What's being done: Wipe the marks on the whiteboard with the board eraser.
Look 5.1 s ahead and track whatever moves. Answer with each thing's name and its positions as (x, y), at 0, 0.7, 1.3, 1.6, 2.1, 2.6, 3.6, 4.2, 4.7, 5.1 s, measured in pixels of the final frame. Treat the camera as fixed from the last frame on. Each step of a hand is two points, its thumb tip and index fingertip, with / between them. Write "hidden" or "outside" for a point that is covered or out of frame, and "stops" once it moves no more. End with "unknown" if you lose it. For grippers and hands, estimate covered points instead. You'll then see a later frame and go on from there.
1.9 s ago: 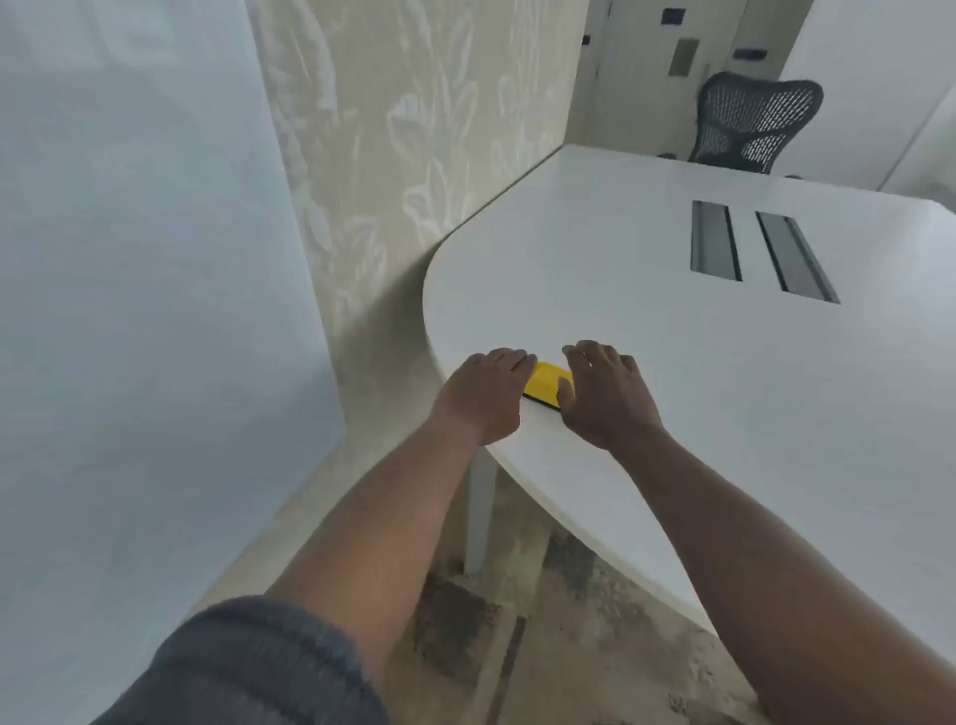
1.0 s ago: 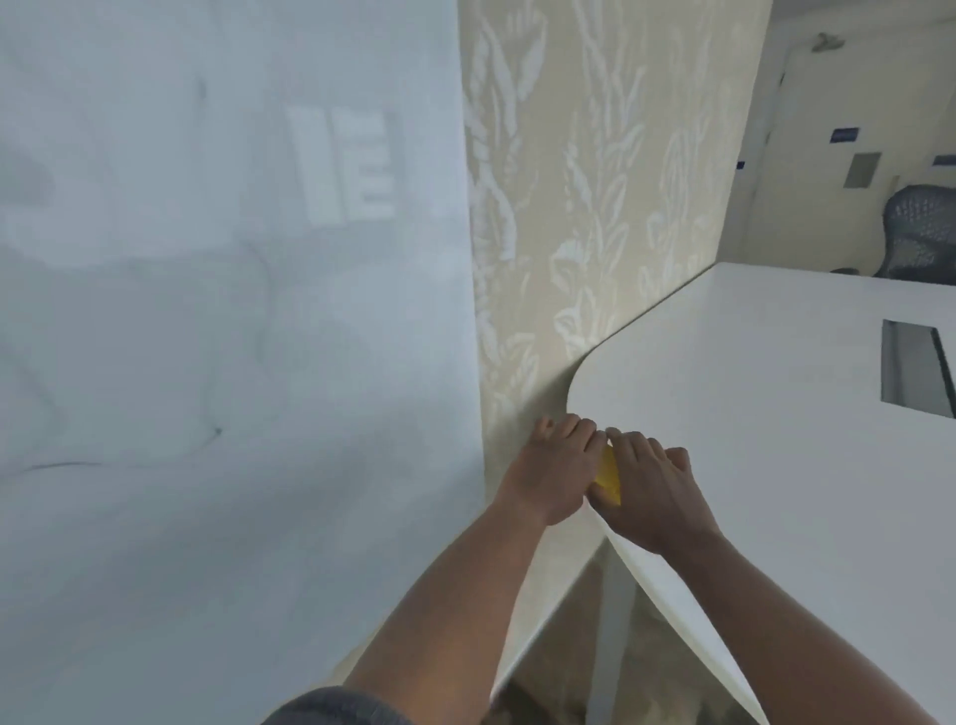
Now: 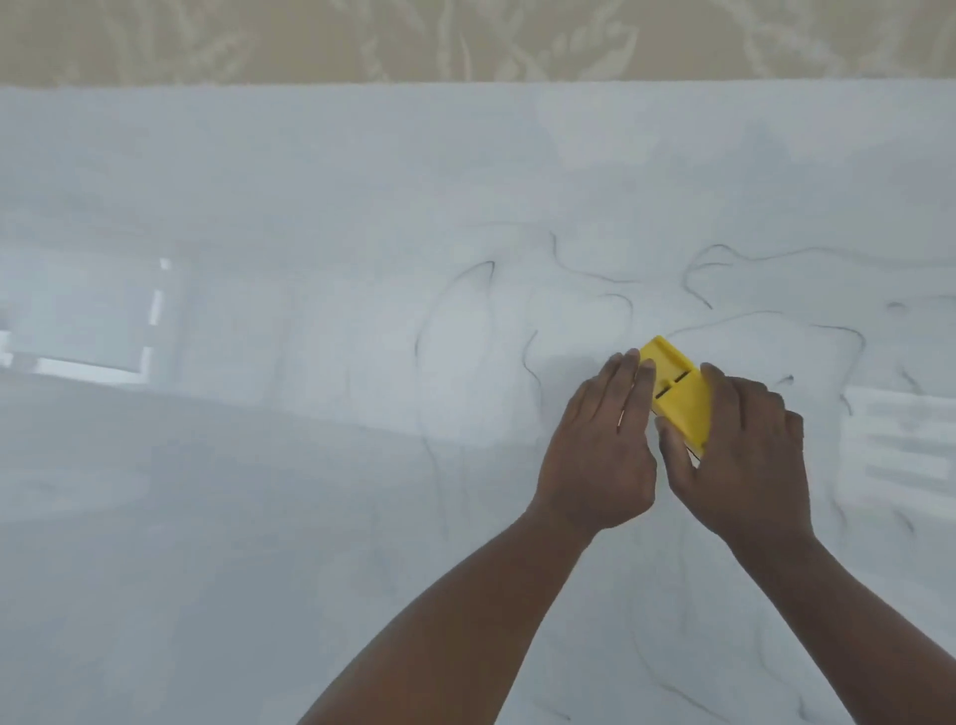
yellow board eraser: (687, 401) (468, 307) (347, 380) (388, 273) (421, 269) (357, 536) (387, 600) outside (434, 589) (772, 645)
left hand: (631, 439)/(635, 369) (331, 378)/(314, 329) (305, 385)/(298, 335) (307, 387)/(299, 336) (306, 387)/(299, 336) (289, 441)/(284, 393) (371, 468)/(366, 414) (411, 503)/(404, 446) stops
right hand: (674, 416)/(718, 374) (457, 322)/(490, 283) (347, 393)/(357, 349) (382, 294)/(405, 250) (411, 288)/(440, 247) (366, 553)/(360, 507) (382, 621)/(409, 580) (661, 724)/outside (420, 602)/(463, 574) (737, 634)/(799, 673)

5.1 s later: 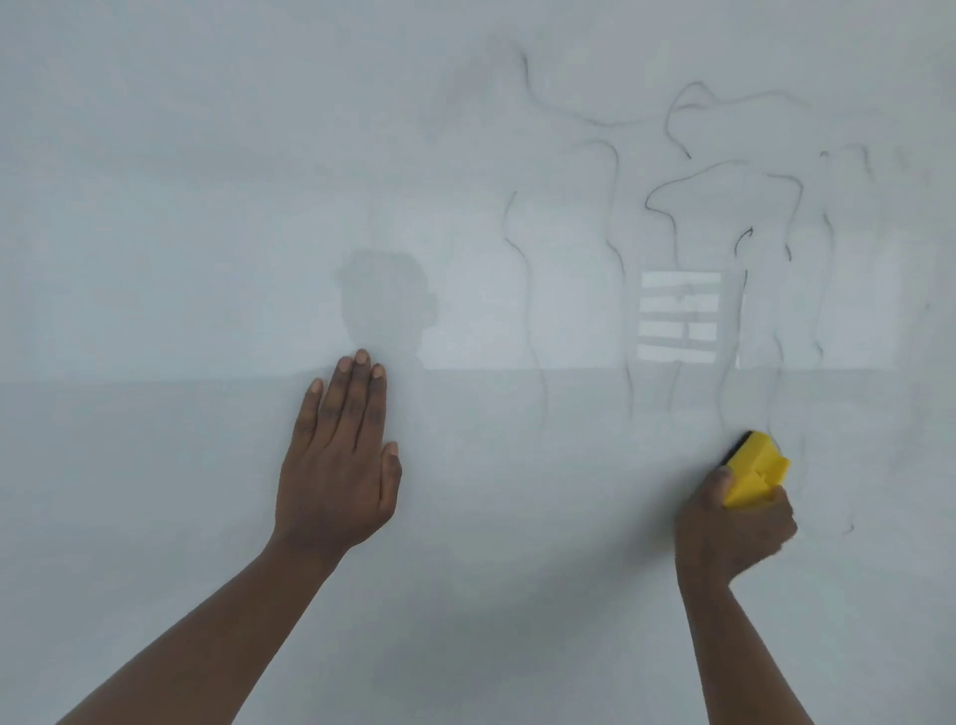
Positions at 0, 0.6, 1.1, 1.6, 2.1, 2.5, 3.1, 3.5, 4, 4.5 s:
yellow board eraser: (751, 474) (632, 332) (537, 250) (646, 181) (569, 65) (409, 257) (766, 232) (849, 185) (657, 99) (928, 180)
left hand: (381, 434)/(366, 363) (404, 296)/(368, 222) (429, 308)/(376, 226) (448, 332)/(366, 236) (435, 281)/(353, 185) (422, 331)/(331, 238) (501, 283)/(471, 209) (611, 240)/(581, 176) stops
right hand: (729, 473)/(768, 489) (614, 348)/(666, 318) (518, 269)/(570, 227) (622, 202)/(676, 166) (546, 89)/(603, 48) (407, 286)/(424, 219) (743, 244)/(796, 226) (821, 199)/(880, 180) (651, 128)/(689, 73) (904, 187)/(939, 200)

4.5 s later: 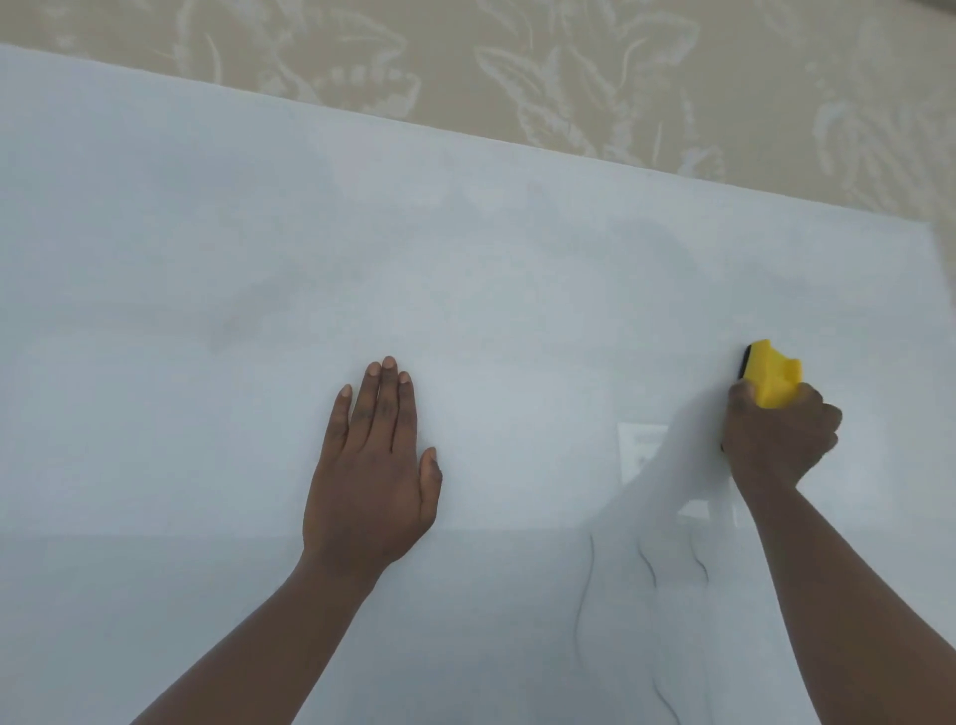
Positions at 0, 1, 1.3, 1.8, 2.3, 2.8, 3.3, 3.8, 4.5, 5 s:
yellow board eraser: (771, 378) (745, 544) (670, 624) outside outside outside outside (784, 624) (820, 520) (816, 385)
left hand: (419, 443)/(392, 377) (477, 574)/(457, 491) (480, 574)/(459, 494) (557, 670)/(544, 578) (544, 667)/(543, 580) (538, 668)/(539, 584) (685, 618)/(655, 538) (673, 619)/(658, 539) (656, 528)/(619, 459) (638, 495)/(598, 429)
right hand: (748, 385)/(791, 397) (720, 550)/(779, 542) (645, 638)/(708, 611) outside outside/(676, 722) outside outside (767, 640)/(819, 601) (797, 531)/(849, 510) (798, 393)/(845, 384)

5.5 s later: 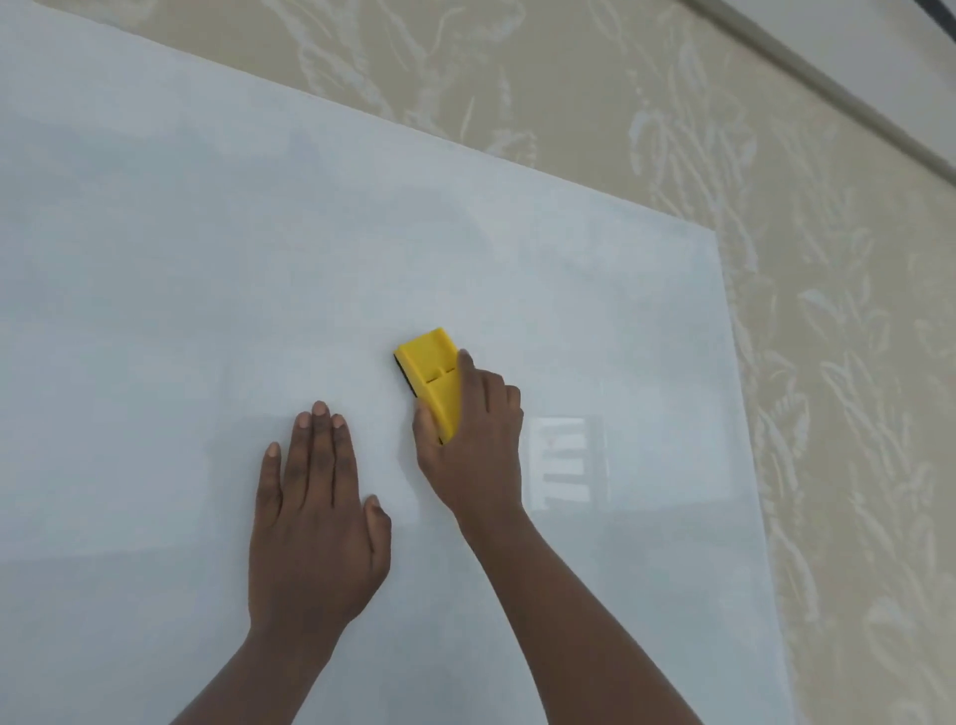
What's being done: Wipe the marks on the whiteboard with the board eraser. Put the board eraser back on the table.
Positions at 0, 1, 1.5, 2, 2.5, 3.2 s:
yellow board eraser: (438, 383) outside (487, 599) outside outside outside
left hand: (357, 498)/(323, 425) (314, 577)/(296, 489) (295, 594)/(287, 504) outside/(163, 724) outside/(67, 715) outside/(542, 724)
right hand: (425, 403)/(466, 356) outside (466, 619)/(518, 569) outside/(249, 680) outside/(191, 676) outside

